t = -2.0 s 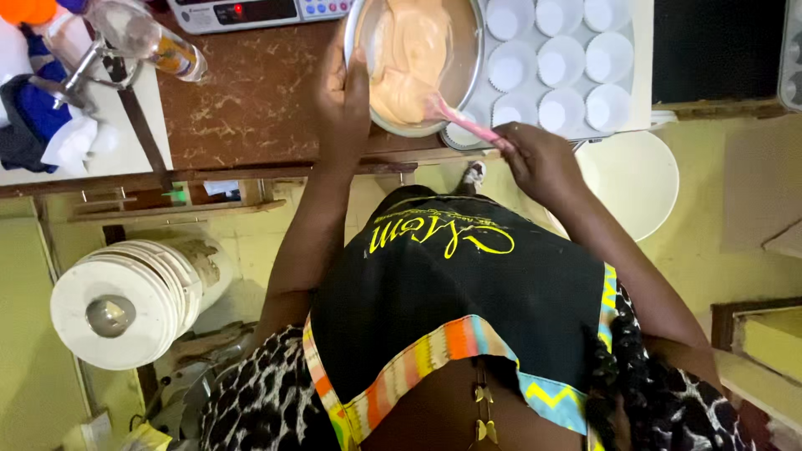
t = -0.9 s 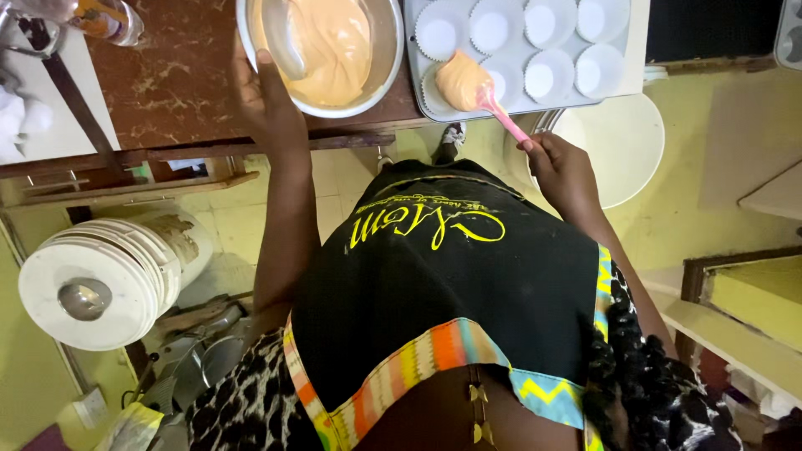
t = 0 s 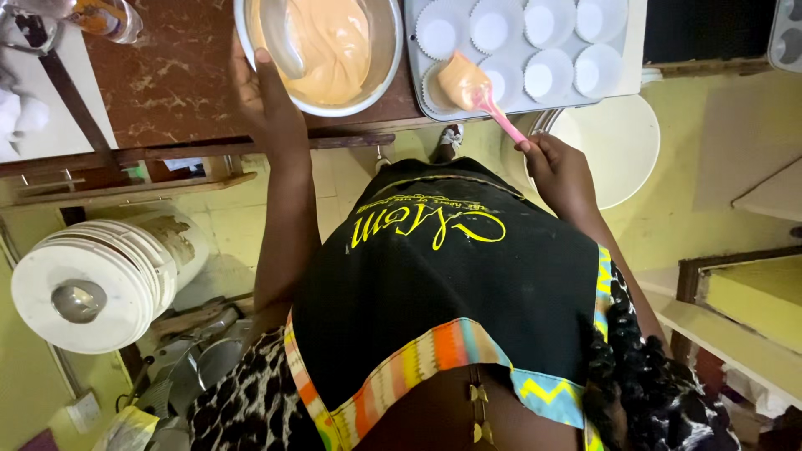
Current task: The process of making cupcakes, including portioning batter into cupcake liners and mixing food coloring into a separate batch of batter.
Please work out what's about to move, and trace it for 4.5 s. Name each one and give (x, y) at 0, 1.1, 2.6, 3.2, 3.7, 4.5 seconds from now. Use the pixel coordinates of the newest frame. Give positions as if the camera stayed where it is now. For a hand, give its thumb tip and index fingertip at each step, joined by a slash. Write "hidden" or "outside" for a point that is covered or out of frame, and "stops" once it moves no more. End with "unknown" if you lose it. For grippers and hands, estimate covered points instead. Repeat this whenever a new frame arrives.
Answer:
metal mixing bowl of orange batter: (320, 35) (341, 35) (302, 25) (307, 23) (314, 20) (337, 18)
pink spatula: (491, 106) (494, 110) (473, 48) (471, 51) (473, 50) (479, 54)
left hand: (259, 55)/(238, 27) (287, 49)/(267, 25) (253, 54)/(226, 34) (255, 51)/(231, 26) (261, 47)/(236, 27) (285, 39)/(262, 17)
right hand: (526, 144)/(519, 154) (529, 138)/(508, 161) (512, 105)/(503, 77) (507, 108)/(502, 78) (507, 106)/(503, 75) (511, 91)/(495, 100)

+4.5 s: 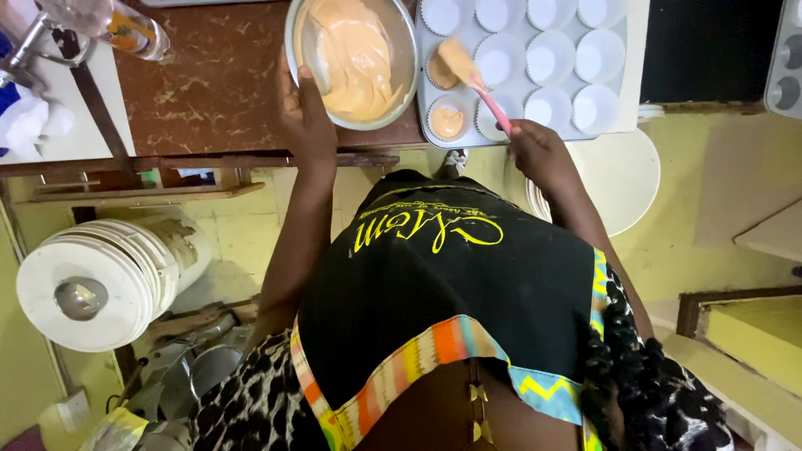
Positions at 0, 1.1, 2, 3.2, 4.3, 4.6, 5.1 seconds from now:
metal mixing bowl of orange batter: (352, 55) (409, 62) (333, 49) (336, 52) (409, 60) (373, 40) (335, 38)
pink spatula: (484, 93) (441, 103) (472, 36) (474, 31) (453, 126) (493, 68) (526, 34)
left hand: (303, 73)/(284, 51) (361, 78)/(348, 43) (284, 80)/(266, 57) (288, 82)/(270, 56) (356, 65)/(349, 30) (322, 59)/(305, 30) (284, 64)/(261, 38)
right hand: (512, 128)/(497, 135) (491, 128)/(482, 114) (501, 93)/(492, 65) (497, 95)/(493, 60) (488, 138)/(475, 138) (527, 115)/(516, 112) (550, 89)/(547, 65)

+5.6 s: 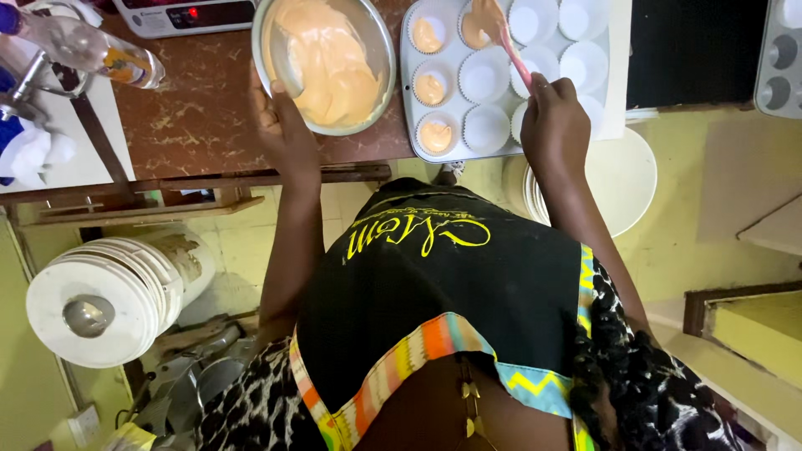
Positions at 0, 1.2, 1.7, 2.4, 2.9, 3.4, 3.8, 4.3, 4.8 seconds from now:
metal mixing bowl of orange batter: (325, 60) (428, 84) (437, 73) (325, 68) (315, 78) (331, 75) (417, 69) (533, 17) outside
pink spatula: (510, 49) (456, 102) (452, 133) (512, 98) (509, 107) (519, 101) (545, 126) (575, 126) outside
left hand: (275, 87)/(254, 65) (378, 101)/(375, 66) (382, 104)/(377, 68) (282, 110)/(258, 80) (268, 122)/(242, 90) (286, 114)/(255, 83) (368, 90)/(355, 52) (483, 32)/(471, 0) (590, 17)/outside
right hand: (537, 100)/(532, 76) (517, 120)/(490, 100) (485, 161)/(478, 142) (537, 155)/(536, 133) (535, 159)/(533, 139) (543, 159)/(542, 136) (554, 160)/(535, 153) (611, 169)/(611, 139) (770, 137)/(757, 141)

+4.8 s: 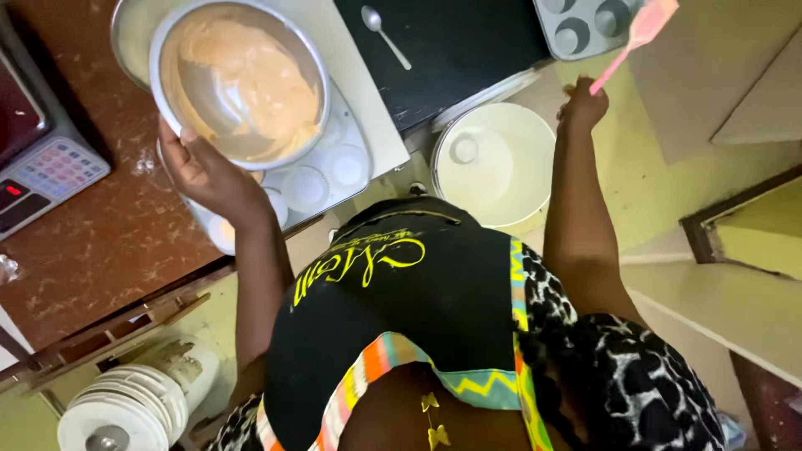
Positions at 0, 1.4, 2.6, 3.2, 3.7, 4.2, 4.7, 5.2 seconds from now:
metal mixing bowl of orange batter: (241, 83) (349, 92) (260, 92) (247, 100) (247, 94) (266, 86) (317, 85) (346, 89)
pink spatula: (625, 51) (412, 79) (457, 41) (449, 40) (452, 36) (471, 31) (400, 82) (394, 112)
left hand: (187, 136)/(166, 113) (298, 104)/(300, 66) (204, 129)/(182, 108) (194, 141)/(172, 119) (193, 132)/(168, 112) (209, 120)/(187, 96) (261, 104)/(245, 77) (296, 116)/(289, 82)
right hand: (583, 78)/(579, 84) (469, 73)/(455, 67) (486, 80)/(478, 78) (475, 78)/(470, 57) (477, 78)/(473, 57) (486, 66)/(490, 52) (453, 114)/(446, 96) (443, 118)/(432, 111)

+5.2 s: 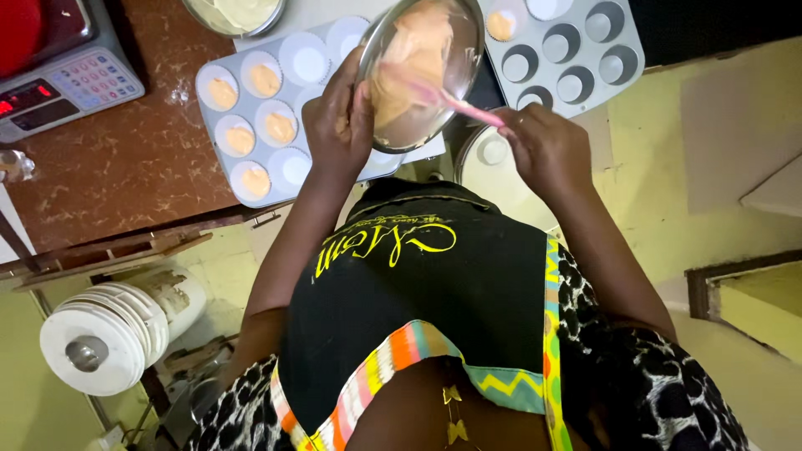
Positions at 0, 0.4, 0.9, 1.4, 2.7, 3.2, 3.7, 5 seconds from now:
metal mixing bowl of orange batter: (420, 73) (390, 51) (276, 60) (158, 117) (174, 123) (170, 179) (102, 225) (51, 181)
pink spatula: (454, 104) (464, 121) (528, 46) (529, 44) (528, 37) (250, 150) (205, 185) (304, 136)
left hand: (363, 88)/(364, 50) (331, 68)/(314, 36) (221, 103)/(200, 80) (121, 185)/(95, 172) (127, 174)/(100, 159) (126, 204)/(107, 173) (43, 228)/(63, 226) (18, 218)/outside
right hand: (503, 123)/(493, 113) (495, 139)/(480, 151) (542, 88)/(539, 103) (542, 88)/(545, 100) (541, 61)/(522, 62) (317, 156)/(298, 148) (244, 194)/(240, 187) (336, 174)/(342, 180)

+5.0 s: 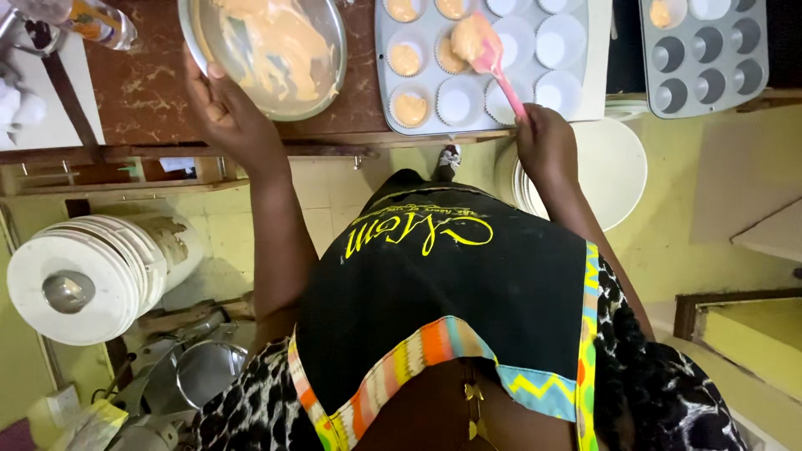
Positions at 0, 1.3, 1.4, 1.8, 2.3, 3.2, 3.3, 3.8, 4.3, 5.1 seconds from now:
metal mixing bowl of orange batter: (264, 43) (277, 52) (278, 50) (280, 46) (287, 42) (372, 47) (392, 53) (363, 34) (272, 47) (259, 49)
pink spatula: (497, 73) (496, 74) (496, 73) (497, 72) (494, 80) (472, 72) (452, 74) (422, 114) (442, 22) (437, 21)
left hand: (217, 76)/(186, 52) (224, 80)/(202, 55) (228, 79)/(202, 56) (229, 76)/(202, 51) (237, 70)/(211, 46) (321, 50)/(310, 18) (341, 54)/(334, 17) (304, 48)/(292, 18) (226, 77)/(200, 57) (214, 83)/(186, 62)
right hand: (522, 119)/(520, 128) (518, 118)/(515, 122) (519, 117)/(513, 120) (520, 115)/(517, 123) (518, 119)/(513, 125) (512, 112)/(505, 94) (504, 107)/(496, 92) (460, 130)/(444, 136) (468, 68)/(460, 58) (460, 65)/(456, 69)

